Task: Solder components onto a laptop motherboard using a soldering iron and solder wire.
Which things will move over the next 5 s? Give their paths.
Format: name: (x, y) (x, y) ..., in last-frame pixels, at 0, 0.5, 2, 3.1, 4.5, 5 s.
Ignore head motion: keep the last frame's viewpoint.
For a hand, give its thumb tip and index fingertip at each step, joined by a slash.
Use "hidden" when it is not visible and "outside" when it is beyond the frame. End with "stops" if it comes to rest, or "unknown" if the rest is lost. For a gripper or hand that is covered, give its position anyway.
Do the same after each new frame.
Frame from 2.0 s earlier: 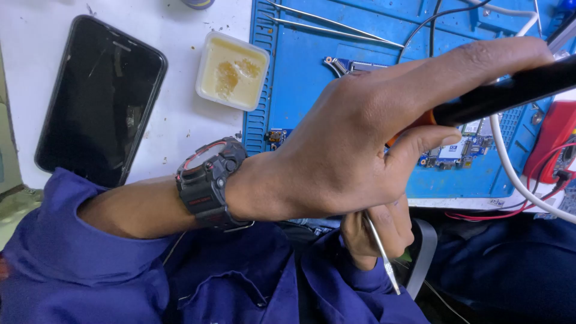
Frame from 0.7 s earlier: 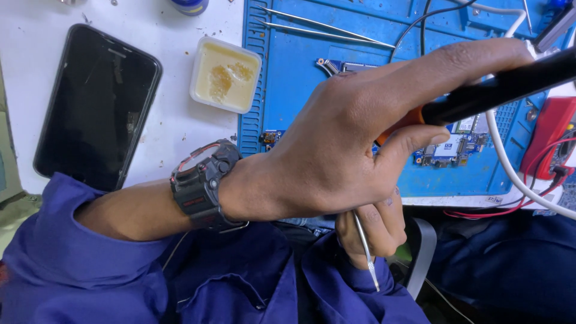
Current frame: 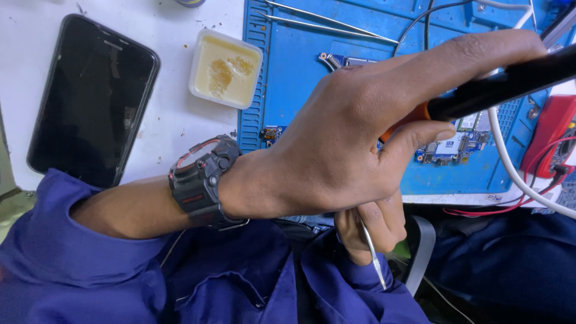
black and orange soldering iron: (445, 107) (438, 106) (469, 146) (463, 109) (441, 99) (441, 100)
slim silver metal tool: (368, 239) (370, 240) (388, 292) (359, 228) (361, 224) (367, 224)
left hand: (442, 123)/(532, 34) (436, 126)/(520, 41) (445, 158)/(525, 102) (361, 203)/(358, 193) (363, 195)/(354, 184) (364, 198)/(361, 186)
right hand: (357, 190)/(343, 200) (360, 184)/(346, 205) (441, 184)/outside (449, 117)/(429, 101) (417, 106)/(413, 92) (413, 106)/(412, 92)

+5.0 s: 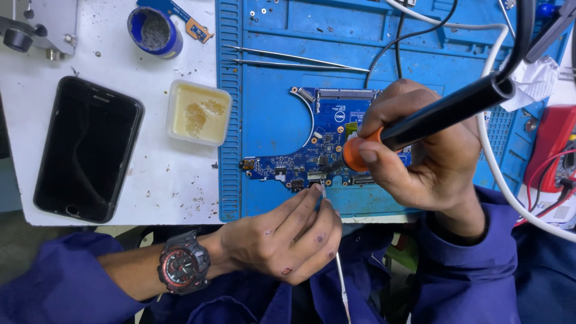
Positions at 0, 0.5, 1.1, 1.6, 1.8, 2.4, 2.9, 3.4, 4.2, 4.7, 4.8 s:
black and orange soldering iron: (394, 136) (394, 137) (401, 136) (470, 192) (429, 240) (454, 260) (476, 234) (451, 192) (439, 189) stops
slim silver metal tool: (337, 257) (337, 254) (335, 256) (333, 287) (308, 310) (277, 265) (225, 273) (273, 255) (314, 263) (316, 260) (316, 258)
left hand: (332, 231)/(333, 217) (334, 230)/(333, 216) (334, 228)/(331, 216) (336, 243)/(333, 240) (324, 282)/(321, 271) (290, 226)/(309, 217) (284, 235)/(293, 233) (300, 222)/(314, 219) (328, 222)/(326, 222) (323, 213)/(326, 217) (324, 213)/(325, 216)
right hand: (365, 144)/(369, 127) (365, 144)/(370, 129) (370, 142)/(373, 129) (457, 224)/(454, 168) (406, 264)/(415, 219) (447, 258)/(442, 230) (445, 240)/(451, 207) (432, 190)/(420, 176) (414, 184)/(410, 174) stops

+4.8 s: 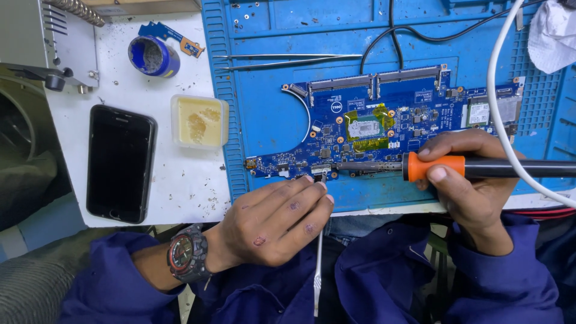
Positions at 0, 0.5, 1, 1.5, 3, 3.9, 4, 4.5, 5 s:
black and orange soldering iron: (464, 167) (464, 167) (464, 168) (463, 168) (465, 172) (467, 173) (467, 174) (467, 172) (505, 207)
slim silver metal tool: (320, 244) (333, 245) (331, 245) (330, 247) (330, 245) (337, 248) (341, 245) (345, 243) (346, 245)
left hand: (325, 200)/(329, 203) (335, 206)/(333, 205) (333, 202)/(332, 203) (332, 204)/(331, 206) (329, 204)/(330, 203) (337, 212)/(335, 204) (336, 206)/(335, 202) (333, 207)/(336, 202) (334, 213)/(337, 202)
right hand: (434, 165)/(431, 154) (434, 165)/(429, 154) (434, 164)/(429, 154) (429, 166)/(428, 154) (427, 166)/(424, 154) (429, 167)/(427, 156) (429, 167)/(426, 156) (430, 165)/(427, 156) (464, 197)/(458, 180)

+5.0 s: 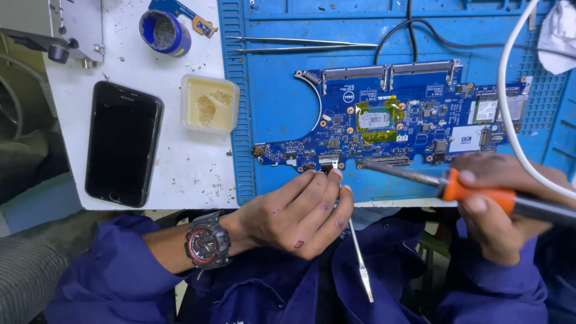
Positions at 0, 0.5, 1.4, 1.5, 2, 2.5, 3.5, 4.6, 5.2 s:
black and orange soldering iron: (508, 202) (447, 164) (413, 78) (410, 79) (400, 83) (397, 89) (383, 100) stops
left hand: (343, 201)/(346, 191) (346, 208)/(344, 200) (350, 208)/(341, 188) (351, 207)/(342, 188) (350, 206)/(340, 188) (348, 202)/(339, 185) (346, 202)/(340, 187) (345, 192)/(337, 186) (342, 179)/(338, 185)
right hand: (469, 191)/(463, 175) (382, 163)/(398, 131) (380, 86)/(382, 88) (378, 90)/(378, 89) (370, 98)/(370, 96) (367, 105)/(369, 101) (353, 119)/(355, 115) (354, 118)/(356, 111) (357, 117)/(357, 111)

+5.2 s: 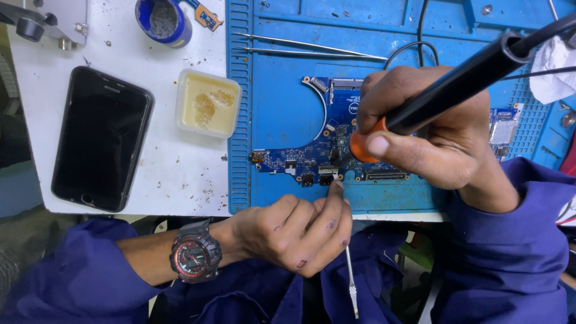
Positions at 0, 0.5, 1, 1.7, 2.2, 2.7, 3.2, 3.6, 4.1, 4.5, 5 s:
black and orange soldering iron: (398, 121) (398, 120) (399, 122) (400, 121) (401, 122) (401, 122) (403, 122) (405, 120) (412, 125) stops
left hand: (342, 197)/(337, 203) (347, 229)/(340, 199) (346, 226)/(340, 200) (348, 222)/(341, 199) (345, 230)/(341, 202) (347, 217)/(341, 200) (347, 215)/(341, 201) (343, 225)/(341, 201) (347, 211)/(341, 198) (344, 215)/(342, 197) (340, 205)/(340, 193)
right hand: (369, 138)/(366, 130) (366, 136)/(365, 130) (367, 138)/(364, 130) (368, 137)/(366, 130) (368, 138)/(366, 131) (366, 138)/(366, 130) (369, 137)/(367, 131) (372, 137)/(373, 127) (378, 139)/(376, 128) stops

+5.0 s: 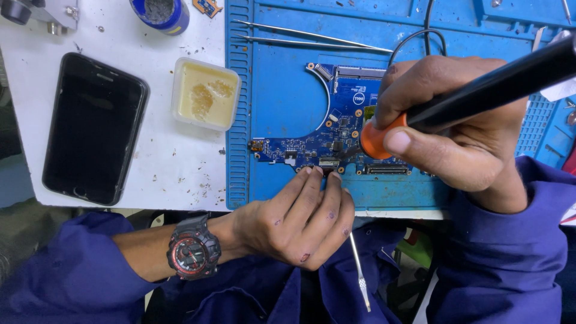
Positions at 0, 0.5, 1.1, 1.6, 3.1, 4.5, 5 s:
left hand: (340, 202)/(340, 190) (342, 198)/(340, 191) (345, 203)/(342, 191) (341, 201)/(341, 192) (344, 213)/(341, 194) (341, 216)/(344, 199) (341, 217)/(343, 199)

